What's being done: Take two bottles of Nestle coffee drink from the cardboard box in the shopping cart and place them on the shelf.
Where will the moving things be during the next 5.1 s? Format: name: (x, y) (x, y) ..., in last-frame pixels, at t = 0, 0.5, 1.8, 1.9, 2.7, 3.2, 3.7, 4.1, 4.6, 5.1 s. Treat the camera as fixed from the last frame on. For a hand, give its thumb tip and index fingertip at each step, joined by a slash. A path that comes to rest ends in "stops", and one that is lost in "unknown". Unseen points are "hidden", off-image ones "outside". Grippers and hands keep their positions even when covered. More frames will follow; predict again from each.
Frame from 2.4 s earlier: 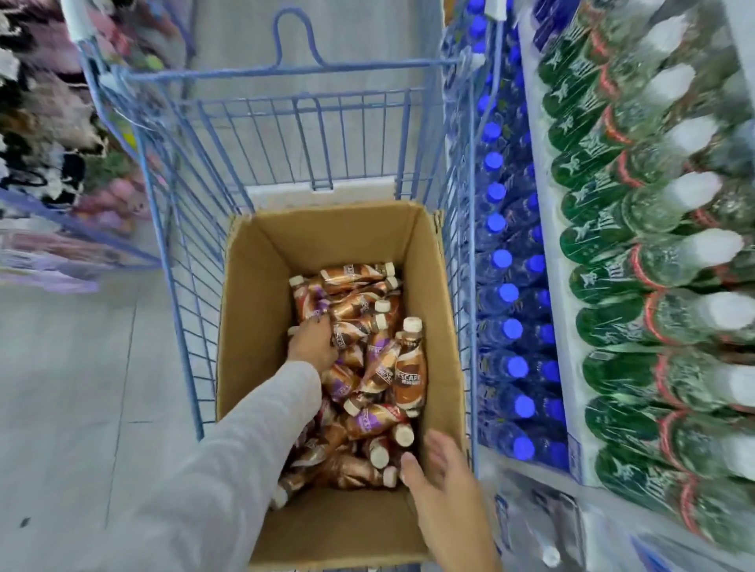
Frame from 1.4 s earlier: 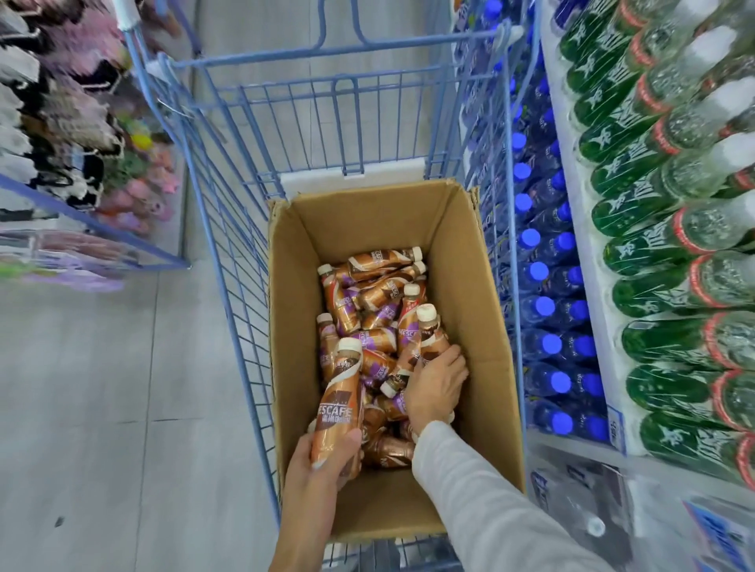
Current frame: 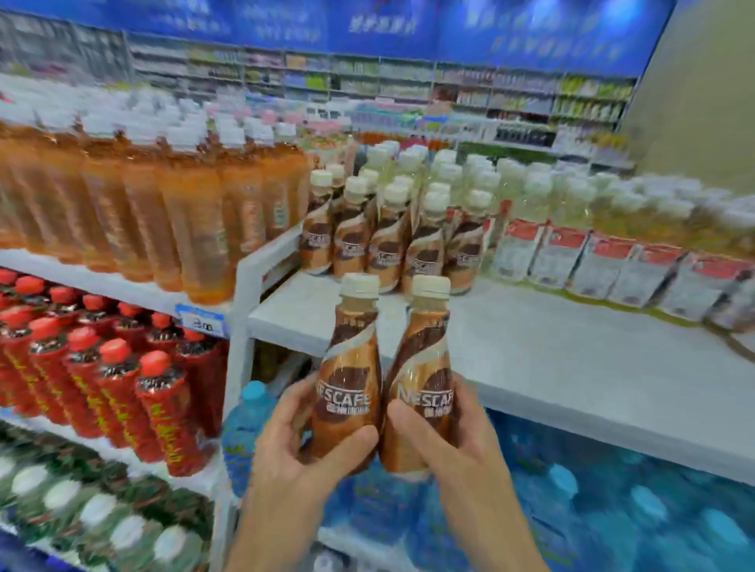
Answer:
brown Nescafe coffee bottle: (349, 373) (404, 280) (312, 241) (308, 239) (305, 235) (304, 235) (304, 236) (300, 236) (301, 251) (301, 251)
brown Nescafe coffee bottle: (420, 376) (469, 286) (466, 253) (465, 253) (464, 255) (464, 255) (464, 254) (466, 254) hidden hidden
left hand: (382, 457)/(349, 390) (429, 327)/(399, 280) (326, 271)/(289, 240) (323, 271)/(285, 240) (320, 269)/(281, 236) (319, 270)/(280, 237) (316, 269)/(279, 236) (306, 286)/(279, 249) outside/(26, 558) outside
right hand: (384, 423)/(401, 380) (441, 309)/(464, 283) (438, 289)/(475, 272) (438, 289)/(476, 270) (443, 288)/(478, 269) (445, 288)/(480, 268) (443, 289)/(479, 271) (425, 334)/(454, 302) (199, 528)/(221, 483) outside

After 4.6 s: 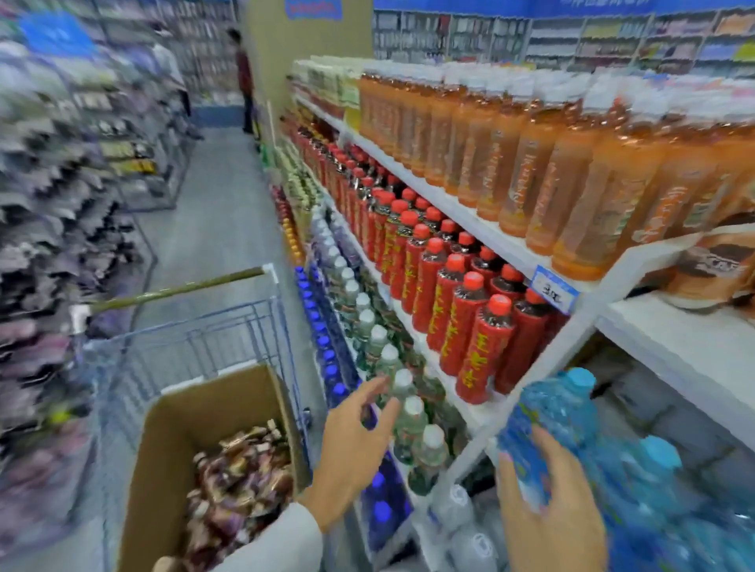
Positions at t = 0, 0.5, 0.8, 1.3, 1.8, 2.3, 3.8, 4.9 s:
brown Nescafe coffee bottle: hidden (260, 488) (260, 488) (259, 480) (248, 494) (146, 488) (352, 415) outside
brown Nescafe coffee bottle: hidden hidden hidden hidden hidden (217, 510) (410, 445) outside
left hand: (397, 401)/(389, 380) (201, 490)/(197, 488) (202, 507)/(202, 522) (252, 469)/(262, 490) (260, 467)/(267, 486) (155, 495)/(150, 492) (350, 459)/(362, 439) outside
right hand: (503, 453)/(519, 432) (272, 466)/(292, 450) (246, 487)/(263, 475) (257, 532)/(264, 503) (252, 524)/(264, 499) (225, 513)/(233, 505) (399, 431)/(413, 428) outside

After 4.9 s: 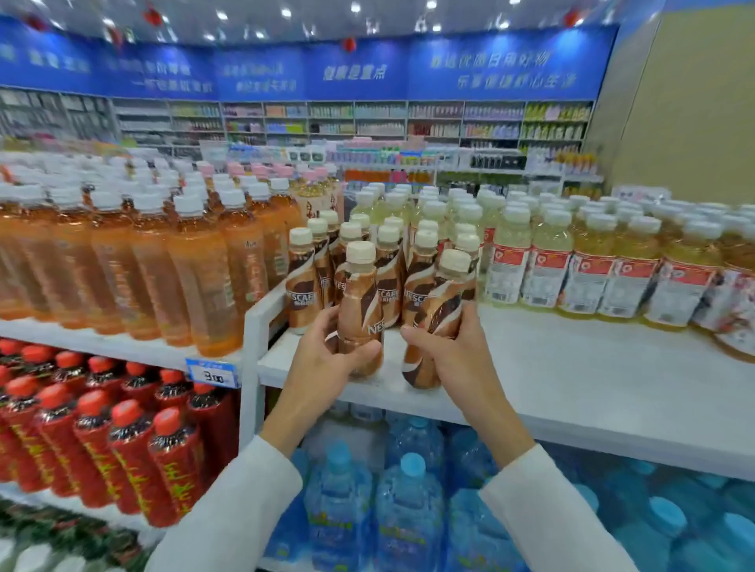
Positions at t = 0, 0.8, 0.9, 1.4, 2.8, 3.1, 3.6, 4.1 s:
brown Nescafe coffee bottle: (360, 310) (353, 308) (350, 308) (350, 308) (328, 285) (328, 284) (335, 291) hidden
brown Nescafe coffee bottle: (435, 320) (419, 317) (418, 316) (408, 314) (372, 291) (373, 291) (375, 296) hidden
left hand: (378, 349)/(357, 315) (362, 351)/(344, 313) (355, 350)/(345, 312) (369, 354)/(339, 315) (349, 321)/(323, 305) (350, 322)/(322, 304) (311, 389)/(288, 365) outside
right hand: (400, 329)/(428, 296) (386, 358)/(427, 322) (394, 362)/(424, 322) (389, 358)/(416, 328) (360, 327)/(386, 303) (360, 327)/(384, 304) (344, 402)/(359, 360) outside

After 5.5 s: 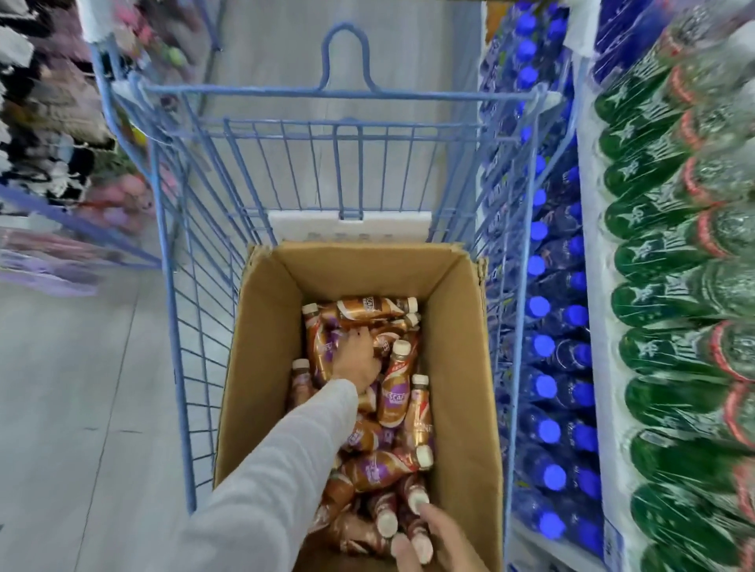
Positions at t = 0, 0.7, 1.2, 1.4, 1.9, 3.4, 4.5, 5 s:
brown Nescafe coffee bottle: (380, 339) (259, 439) (256, 462) (268, 534) hidden hidden hidden hidden
brown Nescafe coffee bottle: (374, 309) (378, 313) (367, 324) (369, 369) outside hidden hidden hidden
left hand: (374, 361)/(364, 337) (278, 534)/(282, 456) (283, 563)/(285, 461) outside/(285, 490) unknown
right hand: (447, 512)/(442, 502) (359, 317)/(365, 328) (370, 301)/(368, 312) (372, 354)/(362, 354) outside unknown

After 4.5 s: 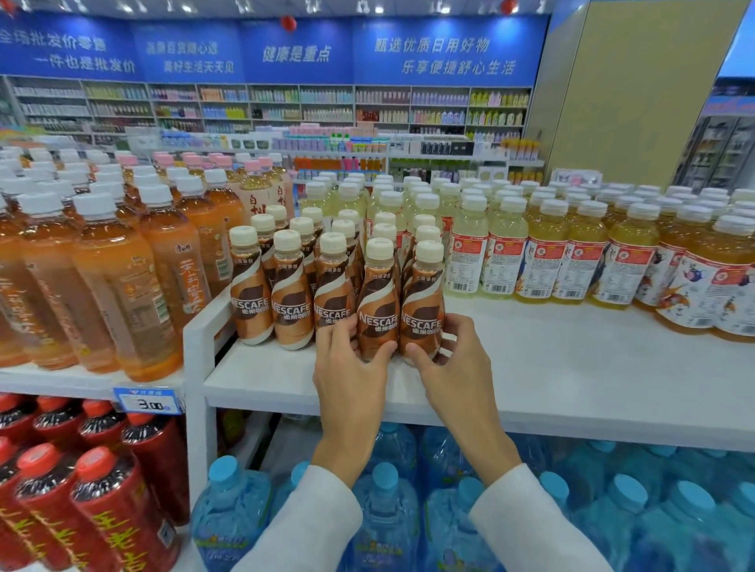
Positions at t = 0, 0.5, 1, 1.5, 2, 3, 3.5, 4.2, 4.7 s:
left hand: (396, 340)/(361, 314) (393, 337)/(363, 316) (392, 339)/(362, 321) (349, 408)/(327, 382) outside unknown
right hand: (407, 343)/(436, 317) (407, 342)/(435, 316) (409, 343)/(431, 316) (430, 431)/(432, 382) outside outside outside outside outside

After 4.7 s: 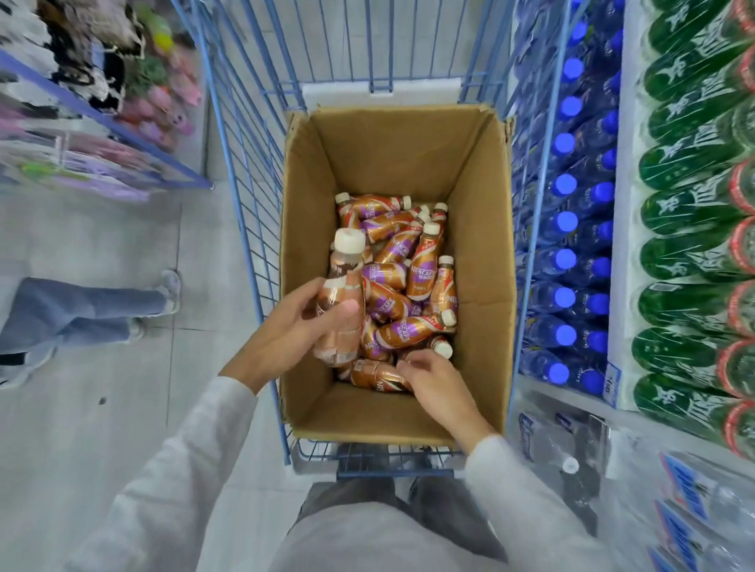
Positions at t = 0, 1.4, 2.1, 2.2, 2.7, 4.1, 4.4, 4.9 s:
brown Nescafe coffee bottle: (341, 298) (288, 313) (290, 312) (296, 311) (508, 339) hidden hidden hidden
brown Nescafe coffee bottle: (380, 376) (394, 327) (397, 320) (394, 314) (645, 413) hidden hidden hidden
left hand: (356, 300)/(354, 282) (285, 310)/(299, 303) (289, 310)/(302, 299) (294, 309)/(305, 295) (542, 376)/(519, 329) unknown
right hand: (398, 360)/(404, 352) (404, 322)/(366, 310) (379, 303)/(416, 304) (375, 306)/(407, 301) (585, 440)/(619, 367) unknown

